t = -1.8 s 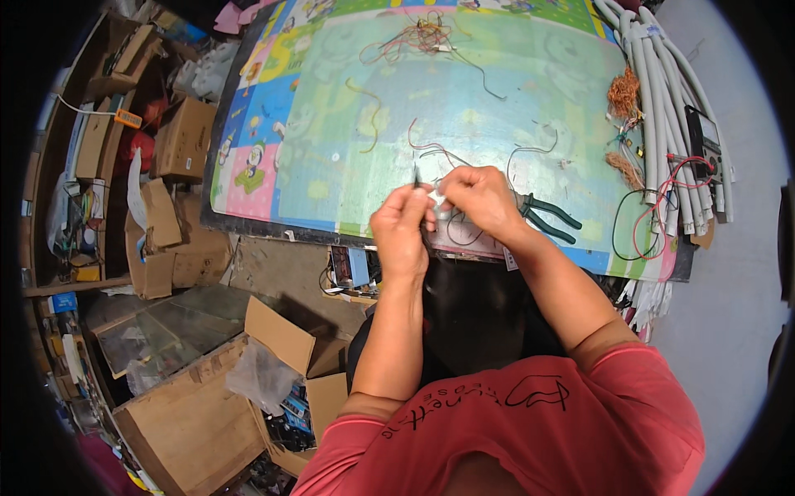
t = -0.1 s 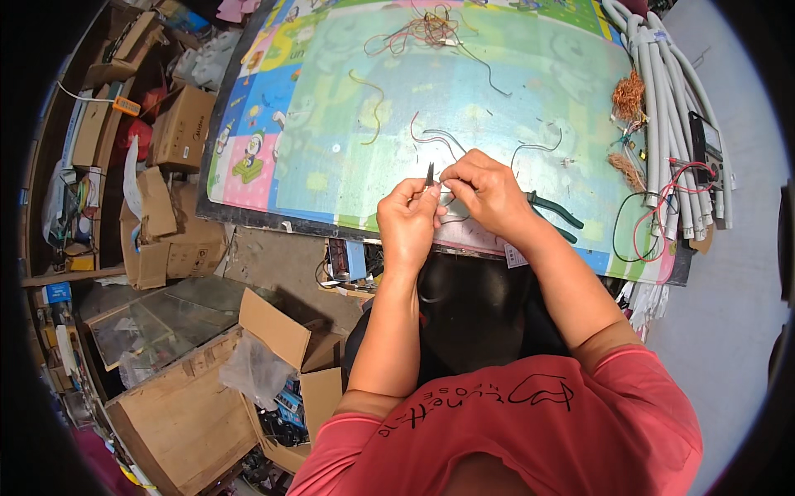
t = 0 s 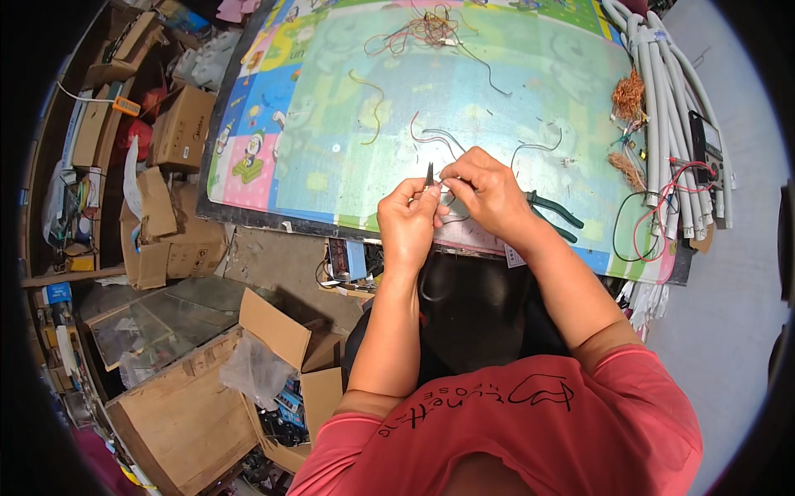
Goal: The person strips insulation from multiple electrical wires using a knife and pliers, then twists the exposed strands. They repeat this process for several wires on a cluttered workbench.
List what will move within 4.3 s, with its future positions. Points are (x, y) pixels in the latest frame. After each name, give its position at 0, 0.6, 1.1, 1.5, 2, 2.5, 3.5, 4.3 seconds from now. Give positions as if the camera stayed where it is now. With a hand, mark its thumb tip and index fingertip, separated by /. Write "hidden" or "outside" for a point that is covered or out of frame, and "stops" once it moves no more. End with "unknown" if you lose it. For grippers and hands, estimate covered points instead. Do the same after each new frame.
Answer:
dark metal scissors: (429, 205) (435, 206) (407, 203) (420, 206) (431, 223) (433, 212) (423, 238) (420, 234)
thin black and red wire: (452, 208) (455, 189) (447, 194) (444, 192) (450, 194) (449, 195) (441, 175) (434, 174)
left hand: (438, 188)/(441, 185) (446, 194)/(449, 191) (415, 187)/(417, 179) (428, 185)/(433, 181) (412, 180)/(437, 172) (439, 193)/(441, 195) (444, 213)/(452, 209) (431, 211)/(436, 203)
right hand: (453, 181)/(449, 172) (459, 190)/(461, 193) (506, 147)/(509, 155) (452, 177)/(447, 180) (459, 184)/(458, 184) (460, 191)/(464, 186) (454, 202)/(450, 207) (456, 191)/(460, 193)

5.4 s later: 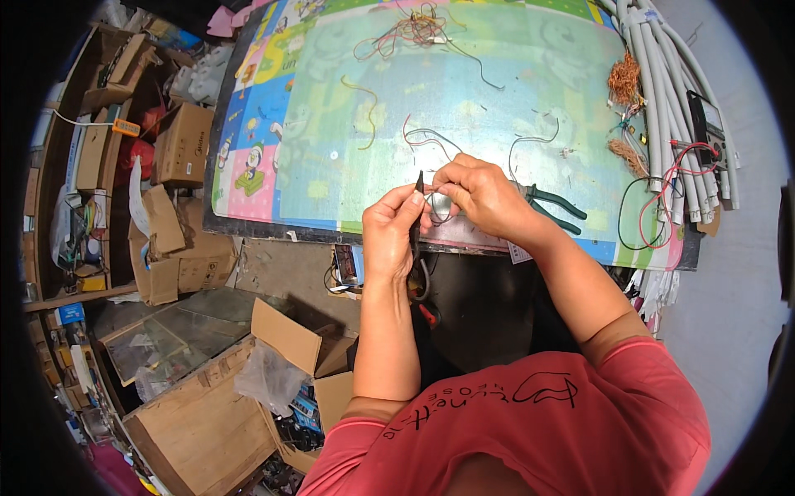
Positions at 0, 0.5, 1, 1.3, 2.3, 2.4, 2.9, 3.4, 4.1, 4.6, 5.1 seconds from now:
dark metal scissors: (415, 229) (424, 225) (426, 224) (423, 223) (356, 220) (376, 212) (400, 214) (411, 204) (417, 197) (411, 202) (415, 221)
thin black and red wire: (436, 196) (416, 179) (406, 173) (409, 178) (415, 182) (417, 184) (411, 182) (423, 165) (430, 168) (426, 163) (438, 151)
left hand: (419, 193)/(426, 188) (425, 191)/(430, 183) (425, 191)/(427, 180) (422, 190)/(424, 181) (325, 184)/(330, 175) (351, 177)/(357, 168) (384, 175)/(391, 168) (401, 174)/(399, 163) (393, 178)/(389, 172) (393, 169)/(410, 169) (416, 187)/(415, 188)
right hand: (445, 190)/(440, 187) (439, 196)/(440, 196) (437, 191)/(440, 198) (439, 189)/(444, 194) (504, 143)/(504, 151) (502, 138)/(502, 147) (420, 183)/(414, 181) (420, 207)/(421, 190) (419, 209)/(426, 193) (424, 195)/(415, 188) (443, 179)/(445, 176)

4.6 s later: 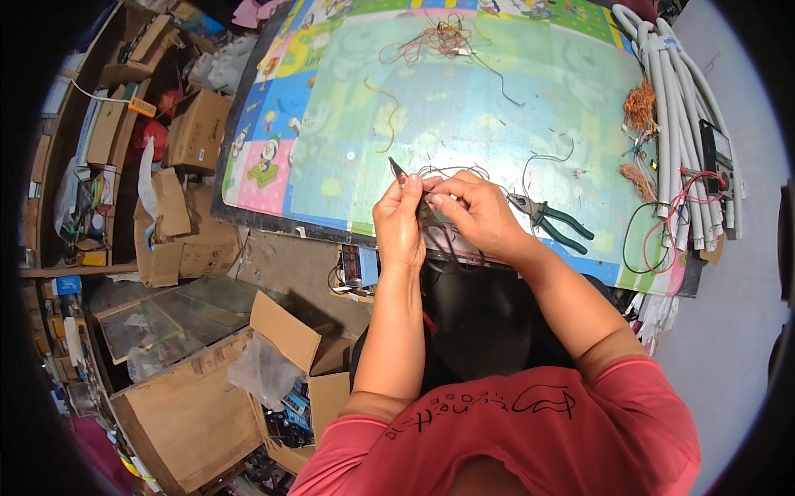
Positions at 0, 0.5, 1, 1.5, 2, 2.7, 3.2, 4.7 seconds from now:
dark metal scissors: (426, 208) (428, 228) (363, 246) (140, 478) outside (479, 351) (483, 317) (507, 370)
green-handled pliers: (548, 218) (548, 218) (548, 218) (548, 218) (548, 218) (535, 206) (586, 204) (536, 333)
thin black and red wire: (445, 171) (457, 161) (434, 175) (300, 282) (282, 466) (509, 334) (498, 284) (517, 353)
left hand: (412, 174)/(427, 176) (432, 194)/(431, 194) (341, 199)/(351, 210) unknown
right hand: (441, 203)/(432, 194) (459, 188)/(462, 185) (466, 174)/(471, 168) (469, 177)/(465, 173) (488, 288)/(479, 280) (546, 227)/(554, 193) (604, 201)/(604, 191) (534, 358)/(538, 347)

